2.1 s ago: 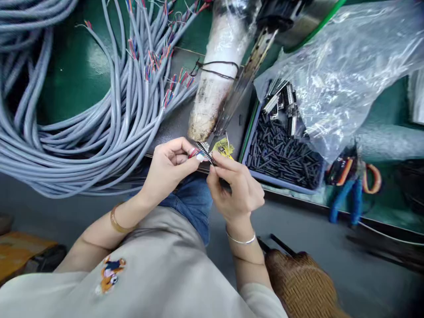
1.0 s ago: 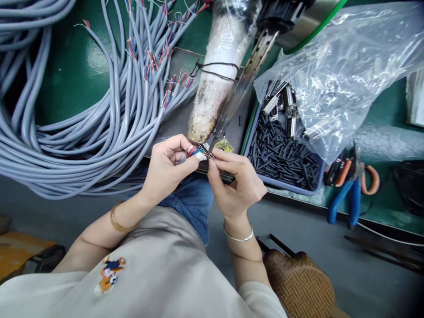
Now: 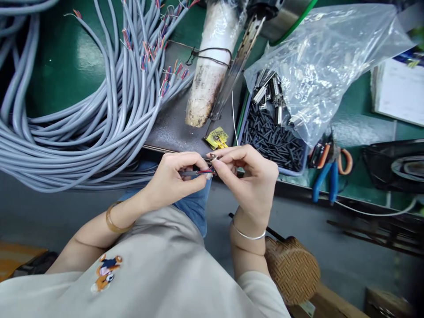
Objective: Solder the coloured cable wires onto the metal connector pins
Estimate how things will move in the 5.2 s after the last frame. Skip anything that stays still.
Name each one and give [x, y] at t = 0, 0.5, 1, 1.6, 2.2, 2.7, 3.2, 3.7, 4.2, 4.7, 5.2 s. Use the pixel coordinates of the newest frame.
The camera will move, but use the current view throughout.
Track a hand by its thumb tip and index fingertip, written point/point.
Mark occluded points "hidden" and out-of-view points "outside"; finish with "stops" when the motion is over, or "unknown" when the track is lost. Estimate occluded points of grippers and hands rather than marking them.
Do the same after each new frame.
grey cable with metal connector: [206, 169] [205, 167] [208, 169] [205, 162] [202, 160] [202, 143] [203, 141] [204, 139] [203, 139] [204, 146] [207, 201]
thin silver solder wire: [235, 124] [228, 126] [227, 128] [240, 135] [231, 134] [230, 123] [231, 124] [229, 124] [229, 123] [222, 134] [220, 136]
left hand: [244, 178]/[243, 178] [244, 180]/[237, 178] [240, 182]/[243, 184] [235, 174]/[236, 165] [235, 169]/[229, 165] [237, 147]/[230, 149] [236, 144]/[232, 148] [240, 141]/[232, 147] [239, 141]/[229, 147] [242, 152]/[233, 155] [235, 206]/[239, 205]
right hand: [250, 160]/[256, 167] [262, 176]/[265, 179] [256, 167]/[261, 172] [308, 168]/[328, 163] [250, 169]/[250, 172] [247, 158]/[246, 163] [247, 152]/[247, 158] [246, 151]/[245, 154] [245, 148]/[244, 150] [262, 157]/[259, 158] [312, 140]/[314, 147]

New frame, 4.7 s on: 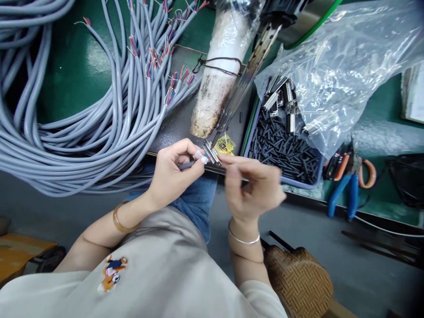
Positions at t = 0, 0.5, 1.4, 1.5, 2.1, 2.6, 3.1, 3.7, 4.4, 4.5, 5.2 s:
grey cable with metal connector: [207, 155] [209, 211] [206, 179] [207, 179] [209, 180] [200, 164] [203, 153] [204, 150] [204, 158] [203, 158] [206, 149]
thin silver solder wire: [226, 143] [224, 145] [221, 149] [225, 146] [221, 157] [226, 143] [228, 138] [224, 138] [237, 156] [233, 158] [223, 141]
left hand: [247, 162]/[237, 165] [238, 219]/[242, 217] [247, 186]/[242, 182] [247, 188]/[243, 184] [246, 188]/[242, 182] [242, 170]/[229, 171] [239, 156]/[232, 161] [239, 151]/[231, 157] [240, 162]/[234, 164] [240, 162]/[235, 162] [239, 148]/[234, 154]
right hand: [267, 169]/[265, 170] [324, 152]/[325, 158] [271, 184]/[267, 186] [267, 178]/[262, 182] [268, 190]/[270, 177] [252, 173]/[251, 179] [254, 164]/[253, 169] [250, 156]/[248, 159] [290, 185]/[297, 179] [299, 187]/[315, 177] [254, 158]/[254, 160]

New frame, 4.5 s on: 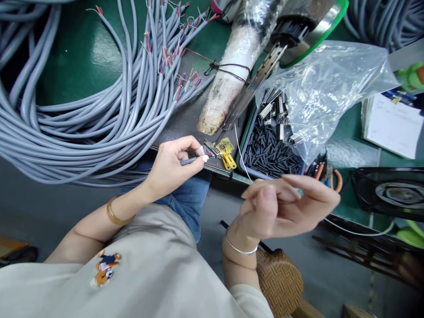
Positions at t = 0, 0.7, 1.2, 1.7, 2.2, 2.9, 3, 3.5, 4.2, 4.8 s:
grey cable with metal connector: [207, 152] [211, 144] [211, 145] [209, 148] [210, 162] [209, 146] [210, 145] [213, 145] [210, 151] [210, 161]
thin silver solder wire: [240, 153] [229, 137] [229, 138] [229, 140] [226, 142] [227, 137] [228, 135] [228, 138] [229, 141] [231, 145]
left hand: [242, 159]/[238, 158] [244, 145]/[238, 150] [242, 146]/[238, 151] [240, 151]/[237, 154] [244, 163]/[240, 167] [240, 151]/[237, 152] [240, 149]/[237, 150] [242, 147]/[240, 149] [238, 157]/[240, 157] [241, 166]/[247, 162]
right hand: [299, 181]/[314, 171] [256, 155]/[257, 156] [253, 156]/[254, 156] [254, 159]/[254, 162] [256, 164]/[258, 166] [251, 153]/[252, 158] [252, 151]/[253, 155] [254, 154]/[257, 158] [250, 161]/[252, 166] [254, 167]/[256, 173]

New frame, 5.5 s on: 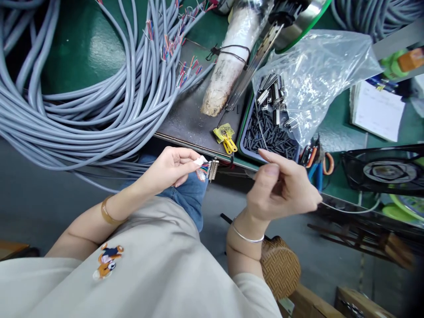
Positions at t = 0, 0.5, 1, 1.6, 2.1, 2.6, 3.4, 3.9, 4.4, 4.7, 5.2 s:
grey cable with metal connector: [209, 169] [204, 168] [202, 168] [206, 160] [208, 177] [160, 170] hidden hidden hidden hidden hidden
grey cable with bare coloured wires: hidden hidden hidden hidden hidden hidden [212, 162] [213, 150] [211, 153] stops
thin silver solder wire: [262, 134] [276, 148] [261, 146] [237, 135] [244, 135] [248, 137] [237, 130] [240, 119] [240, 121] [237, 118] [237, 118]
left hand: [250, 166]/[241, 169] [243, 166]/[236, 170] [240, 166]/[234, 169] [241, 169]/[236, 166] [235, 180]/[236, 179] [217, 106]/[211, 103] [253, 171]/[244, 167] [252, 157]/[244, 166] [257, 159]/[239, 166] [254, 156]/[238, 161] [253, 163]/[237, 159]
right hand: [297, 161]/[291, 149] [312, 211]/[302, 190] [292, 184]/[279, 165] [252, 161]/[248, 157] [274, 162]/[268, 157] [295, 175]/[285, 164] [288, 156]/[277, 151] [269, 157]/[263, 151] [254, 155]/[253, 159] [245, 161]/[242, 165] [247, 153]/[245, 155]

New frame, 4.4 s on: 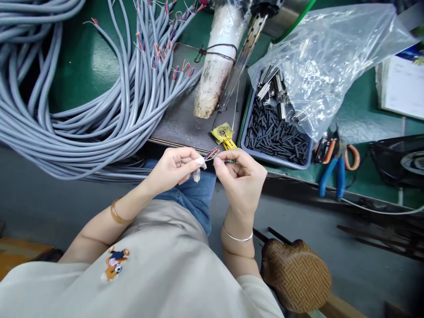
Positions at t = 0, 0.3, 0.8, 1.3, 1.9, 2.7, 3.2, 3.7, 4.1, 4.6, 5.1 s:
grey cable with bare coloured wires: [207, 158] [203, 154] [205, 156] [206, 159] [206, 159] [208, 161] [208, 166] [208, 168] [209, 166] stops
left hand: [251, 162]/[237, 169] [247, 159]/[235, 165] [248, 166]/[234, 162] [245, 169]/[235, 164] [245, 163]/[234, 165] [249, 167]/[238, 166] [248, 170]/[238, 173] stops
right hand: [251, 157]/[251, 161] [241, 164]/[239, 168] [244, 156]/[241, 158] [246, 157]/[243, 161] [245, 157]/[243, 159] [247, 159]/[246, 161] [245, 163]/[244, 163] [243, 165]/[245, 165] [245, 163]/[245, 165] [243, 164]/[241, 164] [246, 162]/[241, 161]

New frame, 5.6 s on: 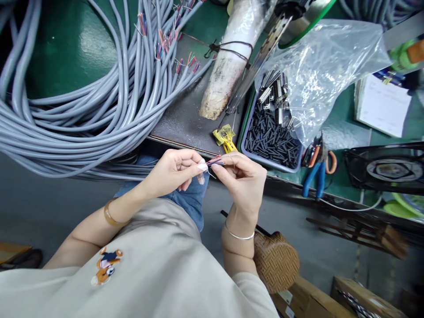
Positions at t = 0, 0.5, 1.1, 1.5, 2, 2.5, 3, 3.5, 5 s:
grey cable with bare coloured wires: [209, 163] [211, 163] [210, 167] [210, 171] [215, 164] [214, 160] [207, 155] [207, 153] [205, 169]
thin silver solder wire: [234, 123] [234, 123] [234, 123] [235, 124] [235, 126] [235, 126] [237, 124] [237, 127] [233, 133]
left hand: [253, 168]/[239, 170] [254, 168]/[242, 171] [256, 170]/[239, 176] [255, 176]/[239, 181] [258, 172]/[256, 166] [250, 171]/[250, 170] [249, 161]/[244, 163] [245, 156]/[241, 160] [248, 175]/[234, 177]
right hand: [247, 163]/[246, 165] [248, 163]/[247, 164] [246, 164]/[244, 163] [246, 166]/[245, 166] [253, 166]/[252, 164] [254, 161]/[250, 163] [247, 159]/[242, 156] [253, 169]/[250, 152] [244, 171]/[240, 168]

